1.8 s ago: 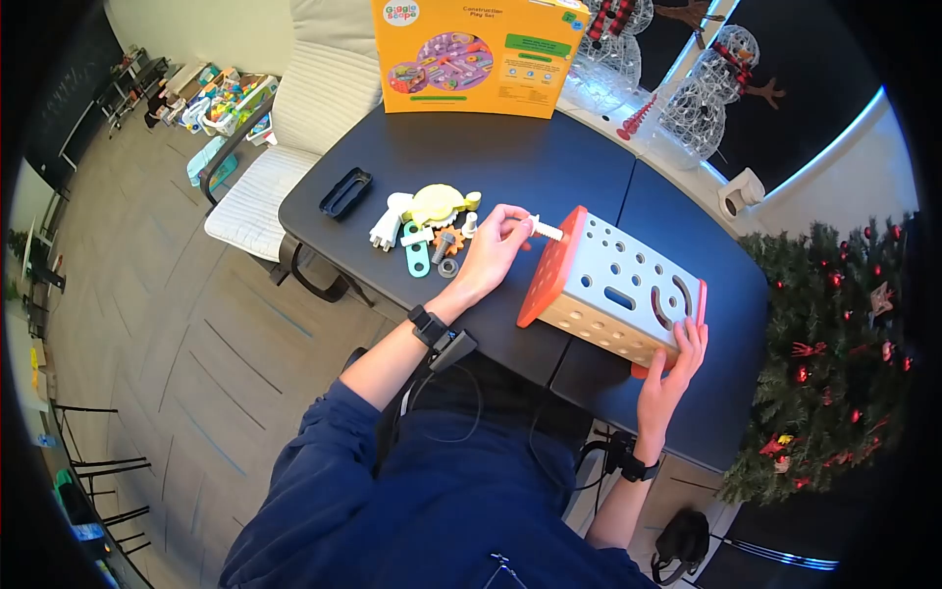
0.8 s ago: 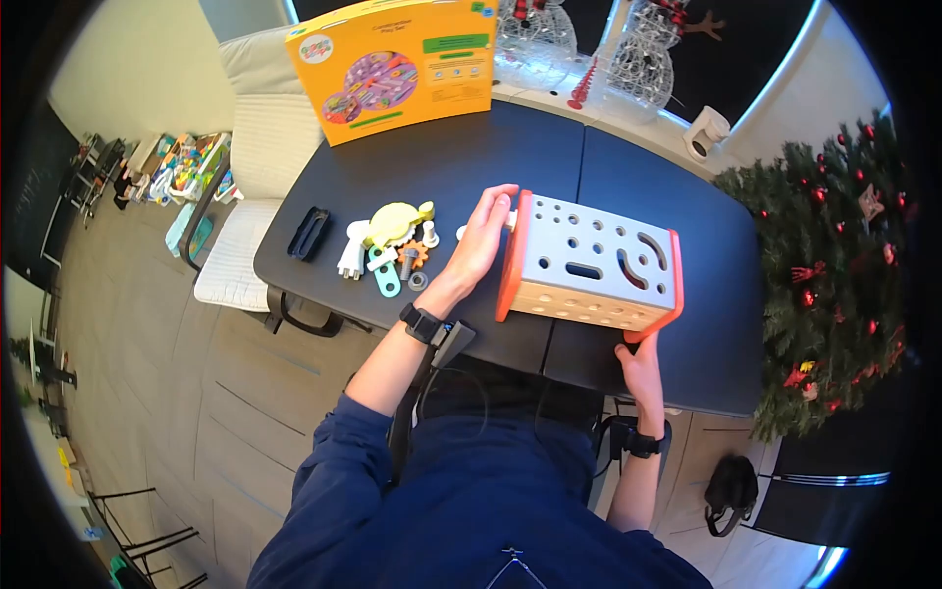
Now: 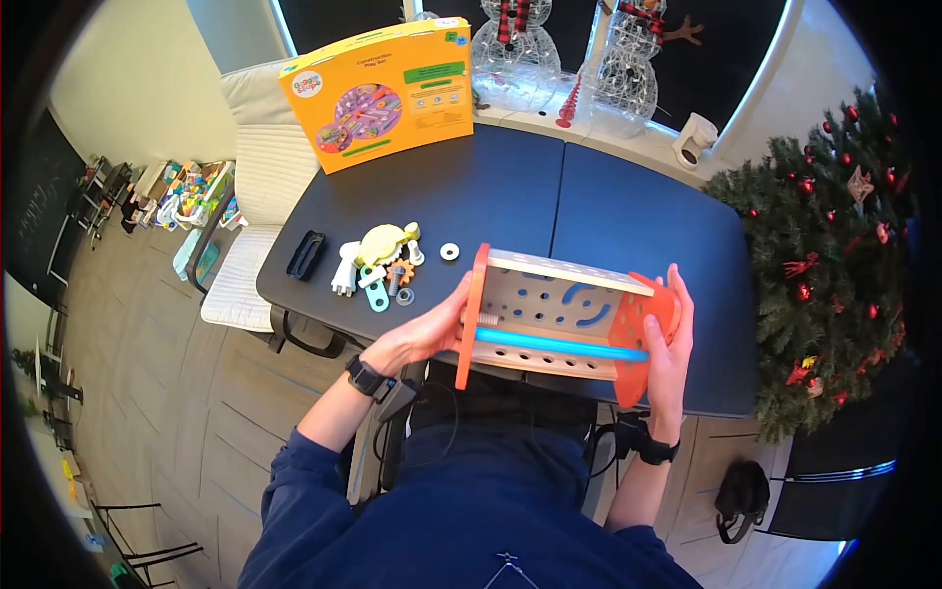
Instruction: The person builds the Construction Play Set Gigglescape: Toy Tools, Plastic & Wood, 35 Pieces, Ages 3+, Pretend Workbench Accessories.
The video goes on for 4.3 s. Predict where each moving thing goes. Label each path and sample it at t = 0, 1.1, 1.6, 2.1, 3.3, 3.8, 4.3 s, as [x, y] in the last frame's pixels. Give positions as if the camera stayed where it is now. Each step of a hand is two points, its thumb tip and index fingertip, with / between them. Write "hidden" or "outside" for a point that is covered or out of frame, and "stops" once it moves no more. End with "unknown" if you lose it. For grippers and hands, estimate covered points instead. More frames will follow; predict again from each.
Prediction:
wooden toy toolbox with red ends and blue handle: [559, 324] [558, 281] [554, 278] [563, 270] [559, 273] [558, 283] [559, 296]
white toy bolt: [483, 318] [485, 300] [485, 300] hidden [487, 297] [489, 307] hidden
white toy nut: [449, 252] hidden [454, 255] [497, 273] [513, 289] [502, 305] [501, 311]
left hand: [469, 269]/[496, 289] [443, 265]/[445, 254] [455, 257]/[441, 255] [505, 282]/[485, 285] [497, 243]/[480, 232] [494, 278]/[480, 243] [495, 303]/[477, 252]
right hand: [650, 318]/[673, 270] [631, 248]/[631, 223] [627, 240]/[625, 219] [539, 315]/[543, 287] [517, 296]/[523, 284] [507, 311]/[510, 301] [502, 321]/[505, 310]

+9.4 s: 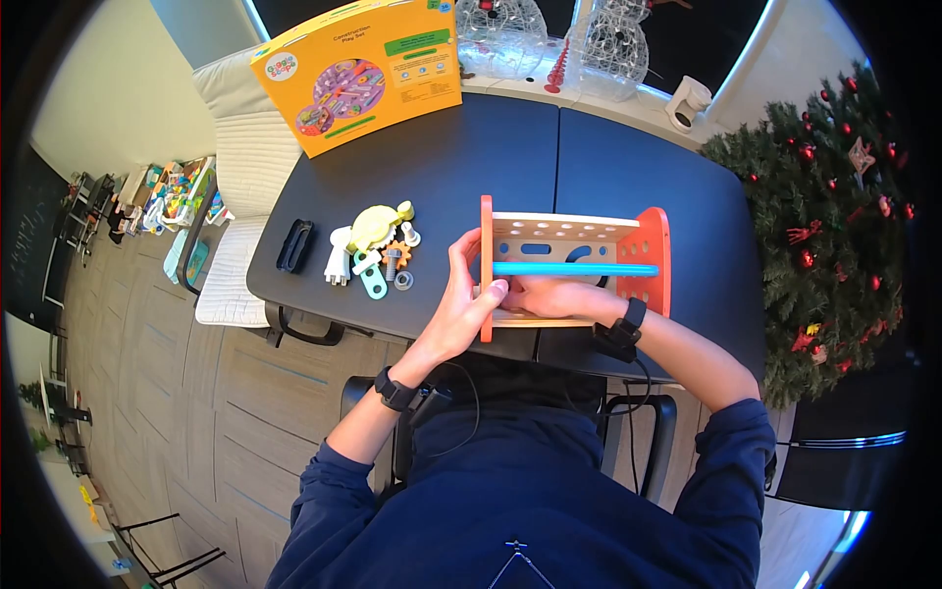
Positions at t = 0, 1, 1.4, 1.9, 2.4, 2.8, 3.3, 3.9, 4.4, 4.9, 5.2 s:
right hand: [498, 299]/[496, 284] [506, 283]/[509, 269] [498, 299]/[496, 288] [493, 301]/[489, 281] [494, 301]/[491, 284] [495, 304]/[491, 287] [490, 303]/[488, 286] [490, 288]/[484, 282] [488, 292]/[481, 285] [487, 289]/[483, 288] [505, 303]/[499, 296]

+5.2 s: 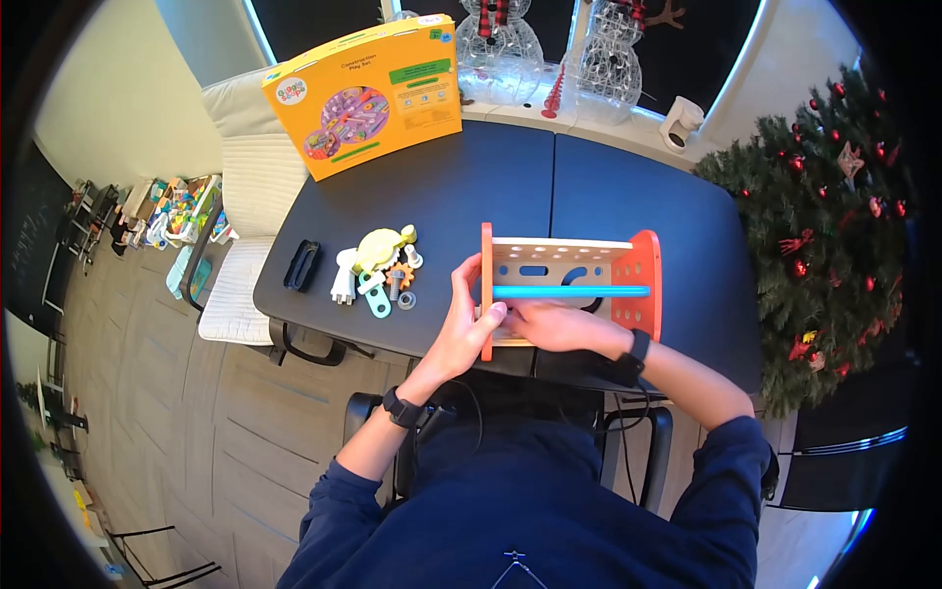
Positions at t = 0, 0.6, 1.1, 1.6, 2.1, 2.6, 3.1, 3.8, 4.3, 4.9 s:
wooden toy toolbox with red ends and blue handle: [570, 289] [569, 289] [566, 295] [567, 303] [564, 270] [565, 264] [558, 267] stops
white toy bolt: hidden [502, 315] [500, 319] [498, 323] [490, 275] [480, 224] [473, 231] stops
white toy bolt: [414, 256] [414, 256] [414, 256] [414, 256] [414, 256] [414, 256] [414, 256] [419, 254] [463, 336] [495, 356]
left hand: [503, 305]/[478, 254] [502, 300]/[480, 259] [505, 312]/[478, 261] [458, 276]/[469, 260] [486, 287]/[457, 233] [488, 305]/[474, 247] [467, 319]/[470, 272] [416, 252]/[411, 244] [448, 345]/[448, 333] [406, 282]/[406, 267]
right hand: [503, 320]/[498, 314] [673, 272]/[653, 279] [655, 275]/[629, 291] [653, 273]/[623, 277] [675, 256]/[637, 252] [667, 265]/[635, 259] [650, 275]/[626, 273] [658, 299]/[655, 282] [496, 360]/[489, 333] [501, 362]/[492, 350]

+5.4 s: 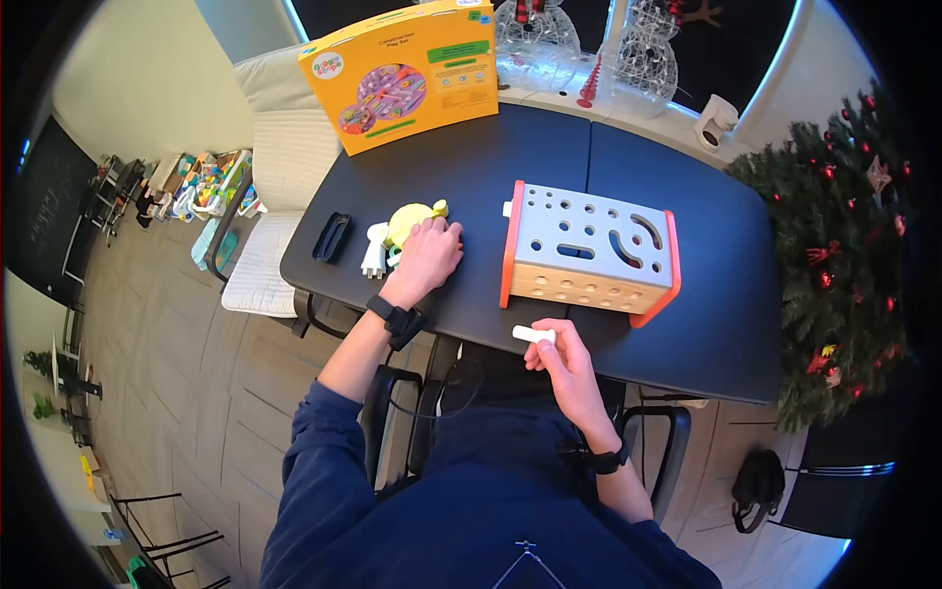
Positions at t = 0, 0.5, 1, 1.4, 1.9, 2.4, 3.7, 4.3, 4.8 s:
white toy bolt: [534, 334] [544, 331] [560, 310] [571, 305] [579, 317] [572, 320] [566, 309] [566, 300] [567, 297]
orange toy gear: hidden [446, 222] [494, 264] [540, 300] [568, 310] [574, 314] [567, 305] [567, 295] [569, 290]
left hand: [456, 252]/[457, 230] [453, 230]/[446, 211] [484, 289]/[488, 261] [523, 323]/[539, 298] [549, 338]/[560, 311] [546, 337]/[564, 309] [569, 319]/[563, 253] [566, 307]/[558, 256] [563, 301]/[559, 255]
right hand: [540, 341]/[532, 328] [552, 338]/[543, 325] [564, 322]/[570, 302] [565, 314]/[577, 289] [582, 317]/[591, 292] [572, 322]/[568, 293] [570, 317]/[566, 292] [573, 310]/[574, 283] [571, 313]/[579, 286]

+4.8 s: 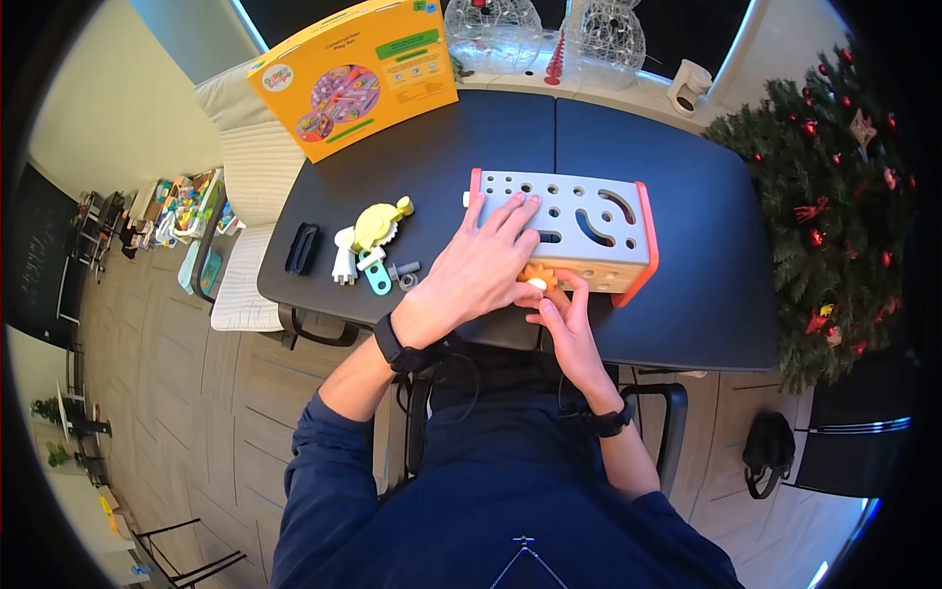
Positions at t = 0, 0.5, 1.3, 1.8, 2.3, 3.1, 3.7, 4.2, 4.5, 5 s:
wooden toy toolbox with red ends and blue handle: [562, 234] [562, 234] [562, 234] [562, 234] [562, 234] [562, 234] [553, 227] [540, 247] [532, 269] [530, 284]
white toy bolt: [467, 199] [467, 199] [467, 199] [467, 199] [467, 199] [467, 199] [473, 171] [514, 171] [512, 193] [509, 225]
white toy nut: hidden hidden hidden hidden hidden hidden hidden [510, 160] [509, 184] [509, 216]
white toy bolt: [537, 284] [534, 281] [534, 281] [534, 281] [534, 281] [534, 281] [531, 262] [614, 199] [587, 234] [579, 263]
orange toy gear: [539, 277] [535, 272] [535, 272] [535, 272] [535, 272] [535, 272] [533, 255] [617, 199] [593, 234] [586, 263]
gray toy bolt: [405, 268] [413, 257] [425, 242] [567, 306] [588, 294] [588, 281] [587, 270] [611, 271] [579, 294] [564, 311]
left hand: [533, 289]/[523, 242] [477, 224]/[484, 196] [420, 259]/[408, 248] [557, 336]/[546, 314] [552, 348]/[559, 313] [545, 385]/[558, 357] [531, 367]/[542, 350] [495, 262]/[495, 221] [491, 262]/[493, 228] [489, 265]/[493, 241]
right hand: [542, 300]/[550, 271] [536, 322]/[541, 304] [531, 333]/[533, 310] [569, 344]/[575, 311] [591, 315]/[591, 295] [593, 290]/[608, 244] [588, 281]/[615, 243] [638, 259]/[591, 266] [606, 284]/[568, 295] [584, 307]/[581, 298]

